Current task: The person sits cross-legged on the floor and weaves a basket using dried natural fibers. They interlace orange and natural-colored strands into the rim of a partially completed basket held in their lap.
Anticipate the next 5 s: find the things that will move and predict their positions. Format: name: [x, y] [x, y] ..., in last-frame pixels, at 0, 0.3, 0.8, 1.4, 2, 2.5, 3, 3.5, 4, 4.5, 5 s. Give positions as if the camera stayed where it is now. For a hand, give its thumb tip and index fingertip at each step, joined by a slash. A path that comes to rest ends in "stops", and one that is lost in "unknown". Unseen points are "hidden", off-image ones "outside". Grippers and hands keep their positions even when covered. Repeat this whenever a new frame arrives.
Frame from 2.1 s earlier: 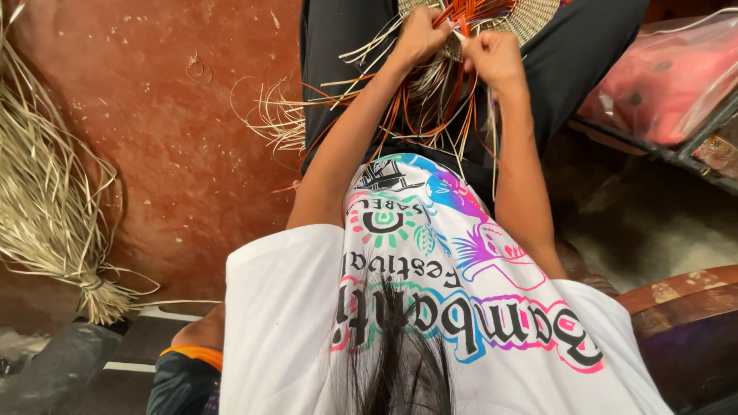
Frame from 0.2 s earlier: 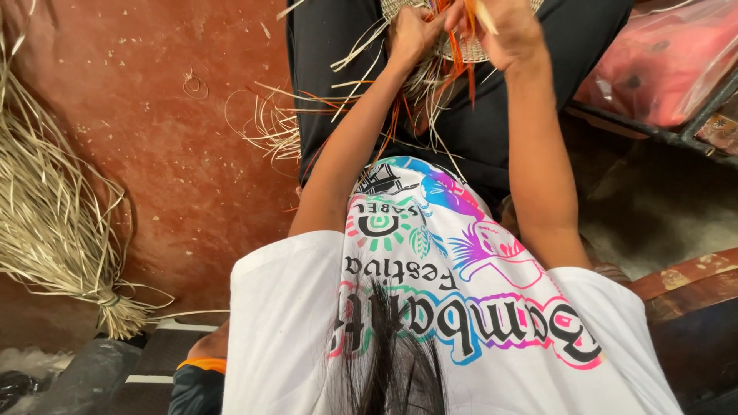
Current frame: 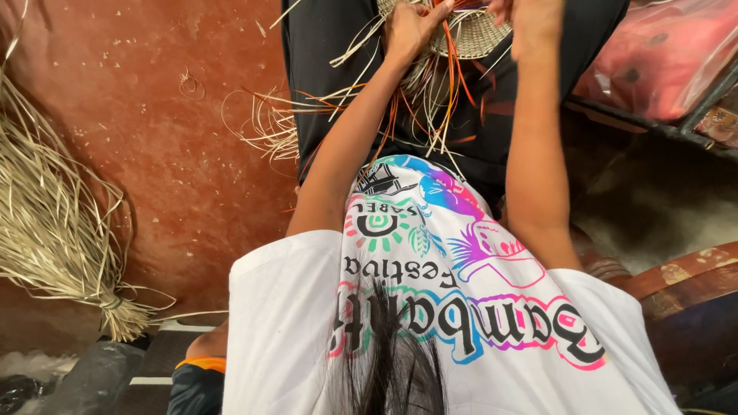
round woven straw piece with orange center and loose strands: [461, 12] [466, 12] [468, 12] [468, 13] [466, 12] [450, 0] outside outside outside outside outside
left hand: [452, 3]/[419, 28] [452, 3]/[423, 29] [453, 3]/[432, 15] [454, 18]/[427, 25] [439, 32]/[442, 35] [430, 28]/[435, 27] [435, 21]/[437, 29] [437, 8]/[433, 24] [432, 19]/[429, 33] [432, 23]/[423, 43] [437, 18]/[432, 37]
right hand: outside/[490, 7] [453, 19]/[460, 43] [460, 23]/[462, 41] [442, 64]/[442, 63] [445, 56]/[459, 49] unknown

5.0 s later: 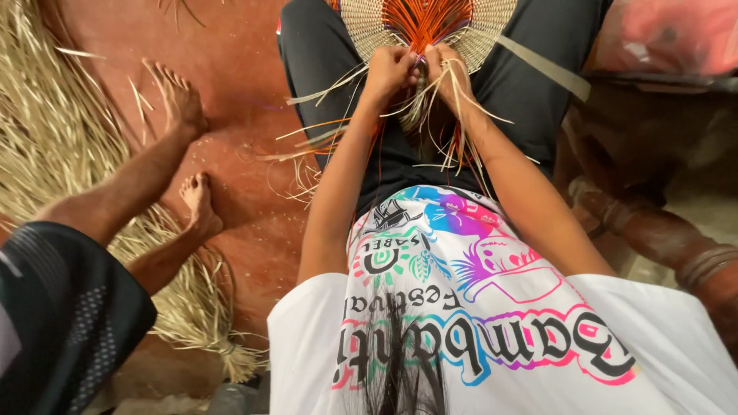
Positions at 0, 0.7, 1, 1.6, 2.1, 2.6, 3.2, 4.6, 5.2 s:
round woven straw piece with orange center and loose strands: [427, 16] [428, 24] [436, 20] outside [429, 2] [439, 2] [437, 7] [433, 22] [425, 25]
left hand: [415, 50]/[415, 68] [418, 72]/[415, 88] [379, 165]/[370, 172] [412, 31]/[394, 49] [407, 43]/[396, 52] [421, 35]/[421, 62] [423, 42]/[417, 59] [420, 52]/[415, 65] [420, 47]/[409, 62]
right hand: [426, 48]/[435, 65] [427, 53]/[435, 65] [432, 43]/[436, 66] [444, 16]/[447, 59] [418, 30]/[445, 46] [432, 26]/[453, 46] [429, 32]/[448, 46] [433, 37]/[455, 54] [429, 42]/[453, 52]

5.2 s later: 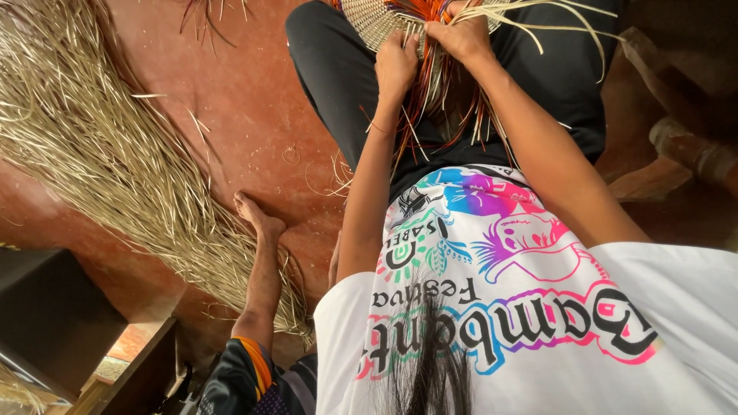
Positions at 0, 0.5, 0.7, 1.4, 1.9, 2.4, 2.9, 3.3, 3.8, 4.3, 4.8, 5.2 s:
round woven straw piece with orange center and loose strands: [417, 9] [420, 13] [422, 10] [420, 4] [421, 6] [423, 11] [426, 13] [430, 13] [431, 17] [432, 9] outside [434, 4]
left hand: [415, 34]/[407, 53] [457, 83]/[462, 95] [477, 86]/[468, 91] [393, 68]/[394, 81] [440, 52]/[423, 47] [417, 72]/[414, 81] [427, 46]/[419, 59] [429, 39]/[430, 55] [435, 44]/[428, 67] [435, 53]/[435, 68] [443, 55]/[439, 60] [443, 45]/[445, 46]
right hand: [427, 25]/[454, 30] [424, 46]/[451, 28] [441, 35]/[432, 26] [437, 39]/[433, 35] [441, 38]/[450, 45] [443, 48]/[441, 39] [447, 44]/[440, 45] [447, 42]/[441, 44] [448, 45]/[442, 46] [449, 44]/[443, 47] [447, 47]/[447, 49] [452, 25]/[454, 36]

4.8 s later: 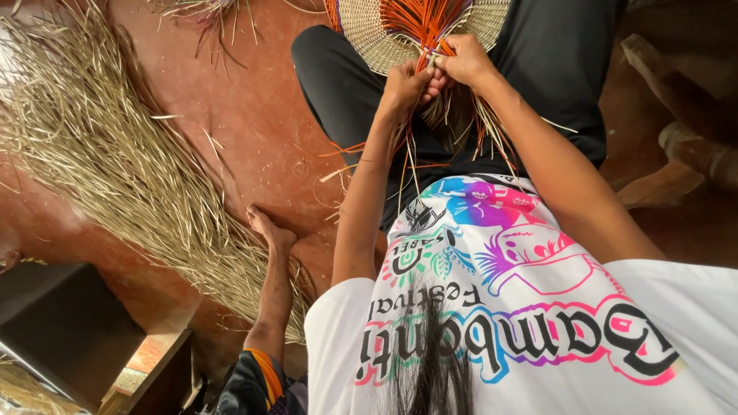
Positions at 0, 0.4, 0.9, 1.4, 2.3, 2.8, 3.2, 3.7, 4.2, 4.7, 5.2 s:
round woven straw piece with orange center and loose strands: [422, 16] [422, 20] [429, 18] [434, 10] [437, 7] [431, 14] [417, 16] [432, 9] [428, 1] outside outside
left hand: [433, 67]/[429, 73] [432, 59]/[434, 59] [434, 54]/[435, 50] [436, 50]/[441, 56] [433, 43]/[439, 58] [434, 39]/[423, 68] [433, 32]/[421, 67] [434, 30]/[429, 64] [435, 23]/[429, 58] [441, 22]/[425, 57] [451, 25]/[443, 48]
right hand: [436, 60]/[436, 62] [439, 40]/[443, 49] [453, 51]/[457, 51] [446, 59]/[456, 49] [460, 29]/[461, 33] [438, 32]/[464, 38] outside [496, 108]/[513, 104] outside [470, 21]/[472, 2] [469, 35]/[473, 54]

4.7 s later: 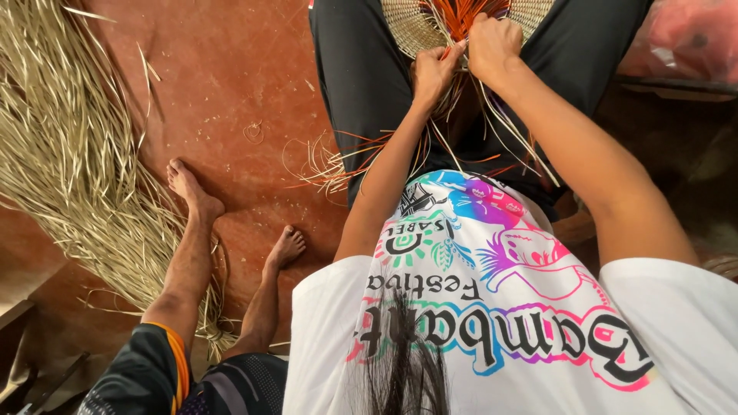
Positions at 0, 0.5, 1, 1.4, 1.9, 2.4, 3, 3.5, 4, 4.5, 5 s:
round woven straw piece with orange center and loose strands: [464, 12] [464, 17] [461, 18] [460, 19] [457, 22] [455, 34] [453, 24] [462, 6] outside stops
left hand: [461, 41]/[437, 67] [465, 48]/[451, 66] [464, 42]/[455, 64] [460, 56]/[452, 66] [456, 64]/[460, 66] [464, 62]/[464, 60] [459, 46]/[458, 49] [455, 53]/[454, 59] [452, 44]/[451, 54] [450, 44]/[448, 54] [449, 43]/[445, 61]
right hand: [475, 52]/[482, 36] [476, 63]/[475, 80] [438, 91]/[430, 105] [455, 73]/[460, 77] [466, 50]/[472, 56] [466, 59]/[479, 71] [458, 47]/[465, 57] [463, 63]/[472, 72] [451, 57]/[462, 54] [453, 52]/[471, 45] [456, 53]/[460, 48]

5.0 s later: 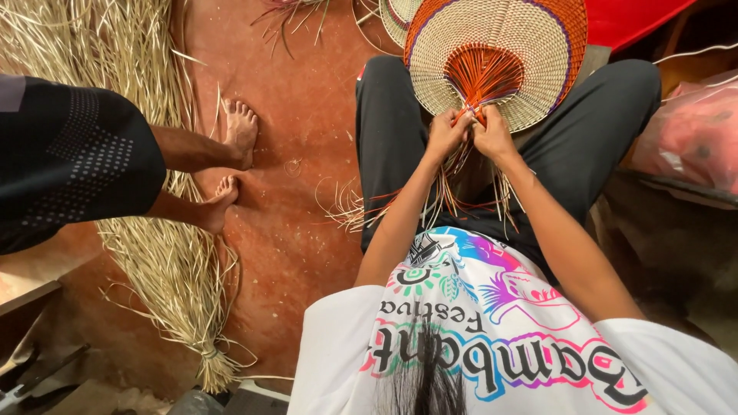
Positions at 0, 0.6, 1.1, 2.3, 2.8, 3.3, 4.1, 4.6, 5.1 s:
round woven straw piece with orange center and loose strands: [490, 58] [488, 57] [489, 55] [485, 66] [486, 90] [487, 95] [483, 102] [482, 107] [484, 112]
left hand: [469, 114]/[464, 129] [471, 105]/[458, 124] [454, 104]/[452, 107] [458, 109]/[440, 119] [464, 111]/[455, 124] [473, 110]/[481, 131] [443, 119]/[440, 116] [468, 109]/[463, 121] [472, 101]/[450, 103]
right hand: [477, 124]/[482, 120] [475, 110]/[477, 115] [480, 101]/[480, 118] [466, 104]/[475, 117] [470, 108]/[489, 129] [475, 120]/[489, 128] [467, 128]/[488, 129] [464, 129]/[470, 124] [473, 125]/[470, 124]

